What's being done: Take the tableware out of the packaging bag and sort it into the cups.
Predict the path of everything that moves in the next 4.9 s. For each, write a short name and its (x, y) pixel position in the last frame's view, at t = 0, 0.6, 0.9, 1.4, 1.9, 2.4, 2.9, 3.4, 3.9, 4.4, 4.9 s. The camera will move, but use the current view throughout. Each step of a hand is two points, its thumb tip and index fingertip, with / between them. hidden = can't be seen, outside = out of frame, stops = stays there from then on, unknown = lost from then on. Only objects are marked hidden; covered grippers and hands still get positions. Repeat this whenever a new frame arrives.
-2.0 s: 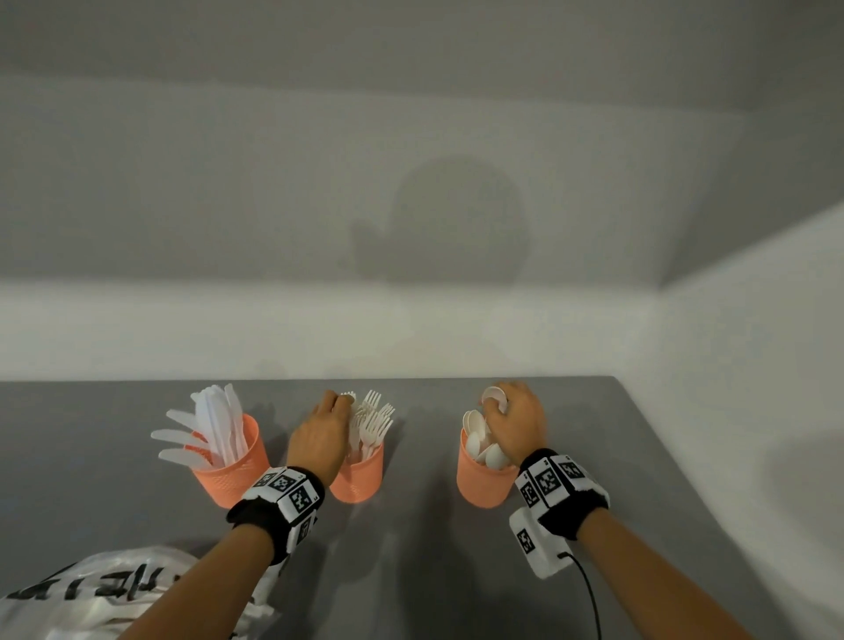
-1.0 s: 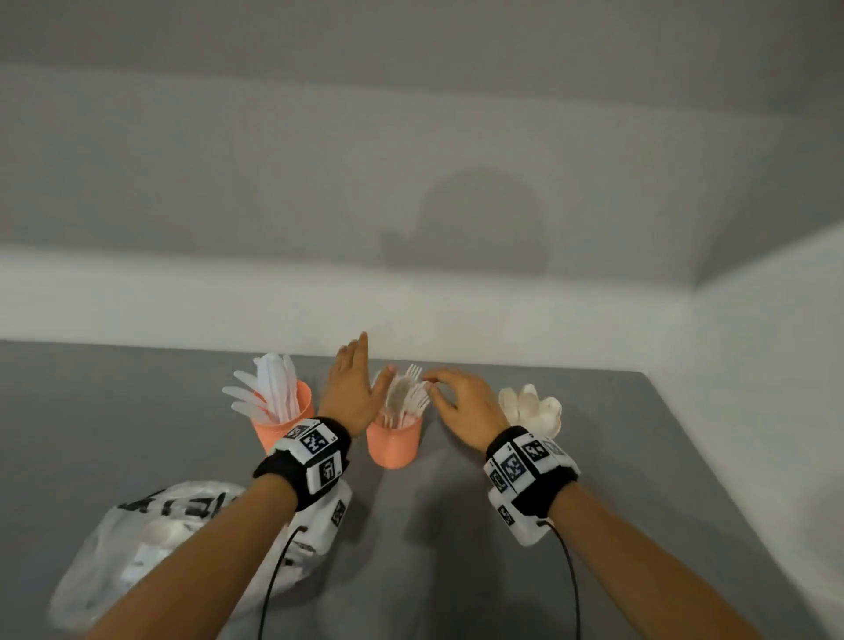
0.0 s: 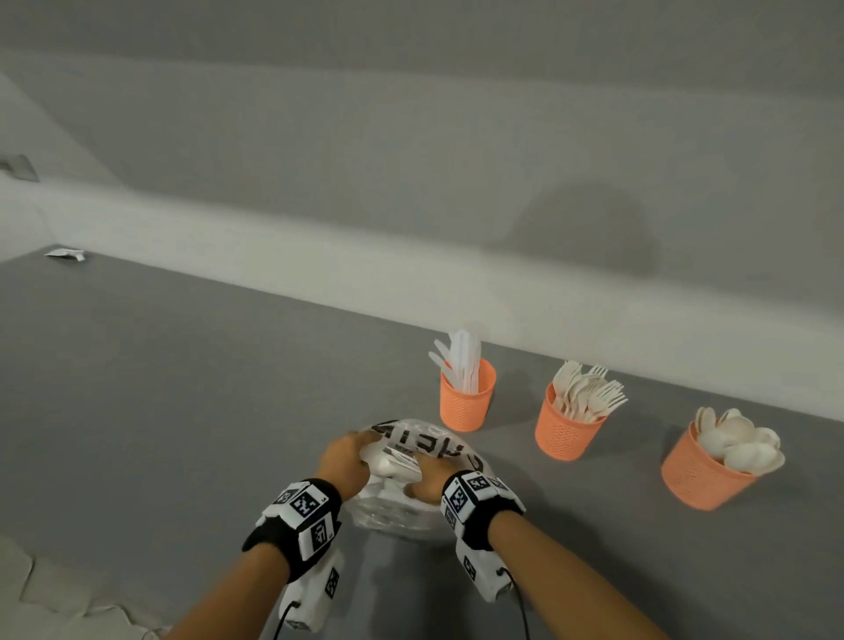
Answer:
printed plastic bag: (406, 488) (401, 487) (397, 495) (409, 490) (416, 493) (415, 500) (445, 500) stops
bunch of white plastic cutlery: hidden hidden (402, 465) (418, 449) (427, 446) (427, 443) (497, 360) (611, 369) (662, 401) (717, 429) (701, 421)
left hand: (356, 462)/(378, 435) (356, 449)/(382, 427) (354, 448)/(377, 425) (362, 434)/(373, 418) (364, 442)/(379, 423) (369, 438)/(385, 437) (426, 383)/(443, 409) (571, 382)/(609, 406) (708, 407)/(696, 403) (764, 403)/(756, 420) (671, 358)/(665, 369)
right hand: (403, 487)/(415, 460) (399, 490)/(415, 461) (392, 498)/(411, 458) (419, 485)/(423, 455) (422, 478)/(428, 445) (412, 459)/(415, 443) (480, 342)/(486, 340) (567, 370)/(587, 356) (634, 408)/(622, 392) (667, 427)/(667, 434) (678, 393)/(650, 398)

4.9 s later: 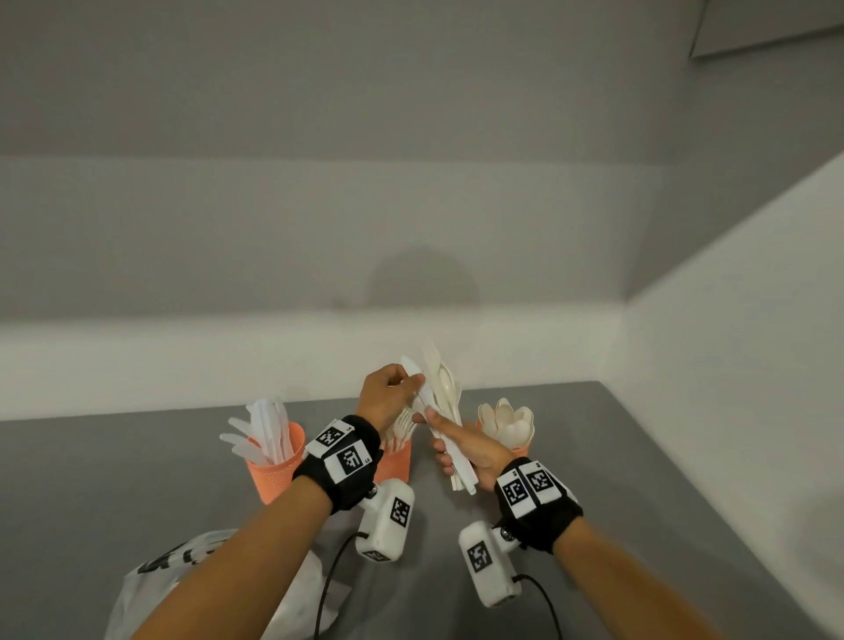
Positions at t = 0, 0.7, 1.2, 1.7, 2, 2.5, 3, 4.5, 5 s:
bunch of white plastic cutlery: (448, 422) (405, 431) (373, 421) (372, 424) (356, 428) (402, 424) (407, 432) (402, 430) (431, 440)
white plastic knives: (435, 420) (362, 424) (251, 401) hidden hidden hidden hidden hidden hidden
left hand: (419, 376)/(412, 387) (337, 389)/(320, 367) (238, 374)/(237, 351) (291, 400)/(286, 385) (368, 380)/(371, 392) (389, 375)/(393, 385) (370, 377)/(366, 389) (387, 369)/(382, 394) (366, 327)/(382, 324)
right hand: (424, 405)/(411, 416) (387, 414)/(385, 435) (355, 409)/(362, 432) (348, 439)/(341, 432) (344, 446)/(332, 441) (375, 403)/(372, 427) (381, 427)/(373, 427) (383, 416)/(380, 433) (411, 433)/(417, 458)

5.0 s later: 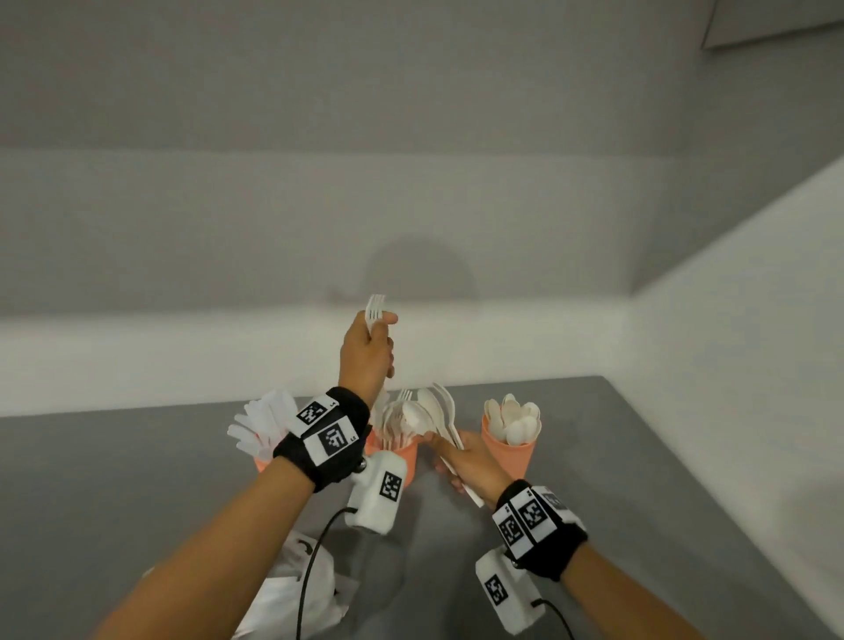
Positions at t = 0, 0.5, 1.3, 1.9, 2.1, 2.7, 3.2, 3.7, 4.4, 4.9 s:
printed plastic bag: (283, 594) (283, 594) (283, 594) (283, 594) (283, 594) (283, 594) (283, 594) (283, 594) (255, 601) (248, 606)
bunch of white plastic cutlery: (446, 438) (474, 452) (507, 431) (520, 414) (525, 418) (516, 428) (517, 424) (525, 376) hidden hidden
white plastic forks: (376, 337) (446, 380) (358, 332) (394, 406) hidden hidden hidden hidden hidden hidden
left hand: (380, 324)/(396, 321) (474, 393)/(458, 402) (366, 294)/(373, 327) (404, 374)/(400, 403) (396, 402)/(391, 406) (508, 387)/(497, 360) (520, 374)/(508, 364) (392, 428)/(396, 421) (253, 544)/(256, 531) (247, 550)/(237, 522)
right hand: (425, 430)/(431, 456) (442, 443)/(436, 454) (492, 413)/(484, 426) (509, 396)/(498, 402) (518, 398)/(504, 404) (515, 405)/(500, 421) (510, 413)/(495, 408) (522, 372)/(517, 363) (496, 386)/(495, 362) (472, 398)/(476, 375)

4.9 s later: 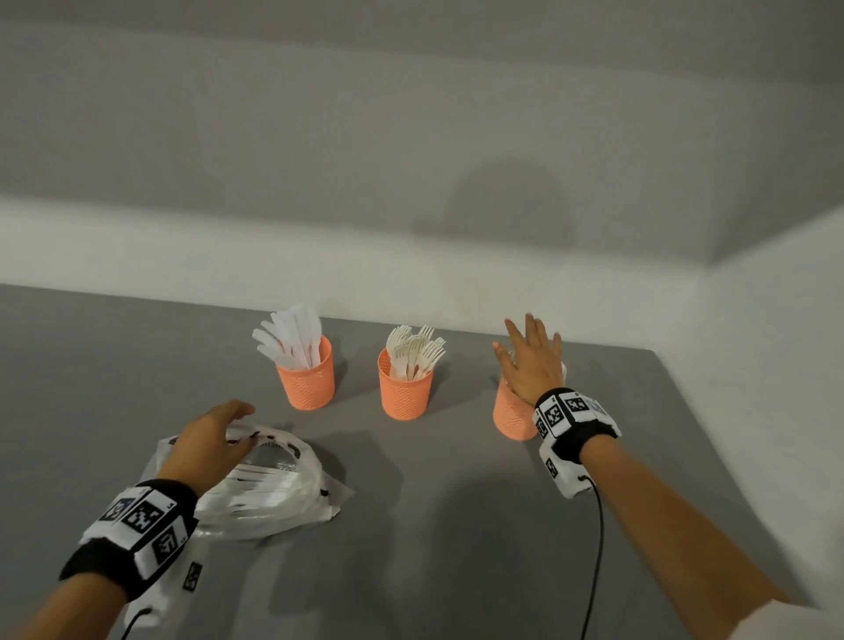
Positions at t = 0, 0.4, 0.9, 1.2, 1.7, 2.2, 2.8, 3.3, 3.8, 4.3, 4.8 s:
printed plastic bag: (251, 486) (248, 488) (236, 482) (232, 480) (228, 481) (230, 468) (197, 458) stops
bunch of white plastic cutlery: hidden hidden (228, 478) (232, 476) (248, 459) (250, 418) (402, 295) (479, 348) (490, 381) (472, 370) (436, 372)
left hand: (255, 439)/(251, 414) (189, 460)/(201, 469) (157, 493)/(183, 445) (147, 487)/(192, 442) (173, 468)/(201, 429) (188, 444)/(196, 412) (334, 347)/(368, 373) (474, 345)/(473, 368) (518, 322)/(509, 372) (500, 331)/(503, 355) (432, 342)/(430, 356)
right hand: (497, 344)/(507, 321) (282, 420)/(272, 421) (235, 498)/(241, 467) (227, 505)/(239, 464) (221, 492)/(245, 452) (241, 438)/(235, 434) (377, 269)/(381, 295) (459, 347)/(454, 370) (470, 384)/(455, 398) (458, 391)/(452, 388) (432, 356)/(416, 381)

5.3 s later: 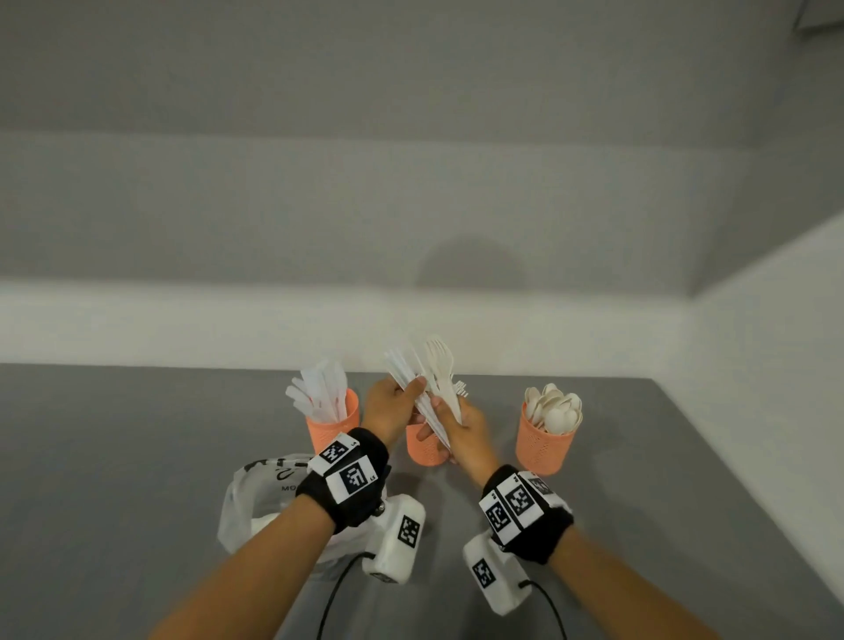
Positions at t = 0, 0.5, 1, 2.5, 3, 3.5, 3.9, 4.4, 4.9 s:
bunch of white plastic cutlery: (442, 392) (415, 398) (422, 391) (425, 383) (429, 378) (449, 394) (557, 357) (556, 400) hidden
white plastic knives: (418, 397) (404, 412) (356, 394) hidden hidden hidden hidden hidden hidden
white plastic forks: hidden hidden hidden hidden hidden (443, 413) (413, 366) (401, 360) (414, 380)
left hand: (421, 379)/(431, 392) (399, 383)/(407, 392) (349, 361)/(356, 386) (366, 364)/(346, 360) (389, 339)/(377, 339) (427, 383)/(436, 381) (391, 329)/(402, 324) (382, 332)/(390, 326) (404, 362)/(413, 344)
right hand: (438, 394)/(423, 404) (410, 397)/(397, 416) (407, 393)/(403, 408) (432, 376)/(414, 387) (434, 376)/(422, 386) (456, 399)/(443, 400) (555, 358)/(550, 346) (559, 401)/(557, 393) (536, 394)/(523, 388)

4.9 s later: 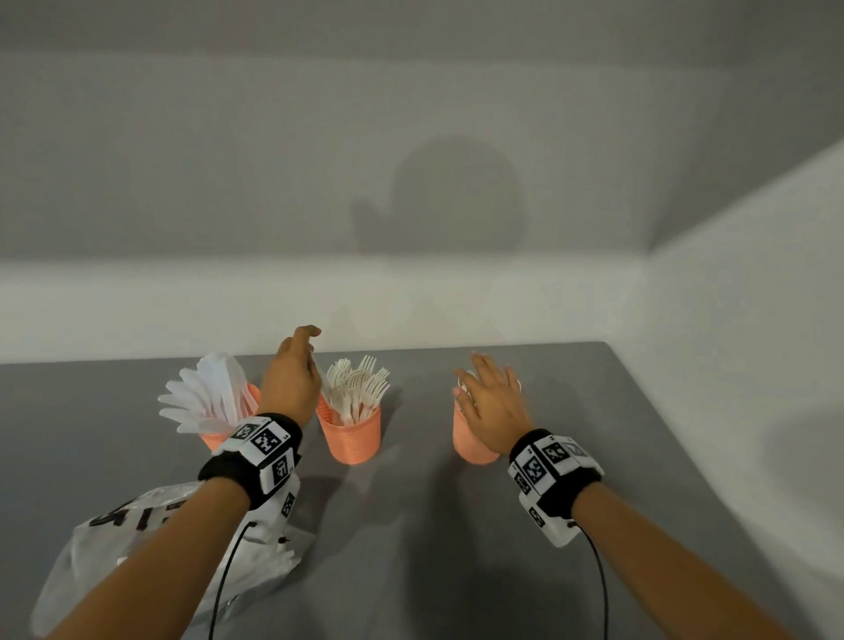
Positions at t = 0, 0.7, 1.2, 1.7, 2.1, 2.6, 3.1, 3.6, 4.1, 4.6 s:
printed plastic bag: (158, 554) (158, 554) (158, 554) (157, 574) (179, 557) (169, 575) (179, 565) (137, 555) stops
bunch of white plastic cutlery: hidden hidden hidden hidden (162, 568) (153, 551) (194, 459) (308, 398) (368, 354) (362, 406)
left hand: (301, 357)/(315, 331) (386, 384)/(351, 353) (304, 361)/(272, 323) (116, 543)/(116, 550) (83, 591)/(130, 550) (60, 572)/(88, 541) (84, 512)/(91, 520) (242, 419)/(297, 449) (366, 392)/(349, 378) (376, 351)/(379, 372)
right hand: (462, 387)/(454, 372) (454, 380)/(457, 361) (343, 372)/(335, 357) (177, 549)/(181, 546) (168, 585)/(168, 537) (155, 584)/(164, 550) (150, 443)/(166, 450) (279, 371)/(283, 379) (356, 384)/(340, 383) (335, 420)/(341, 433)

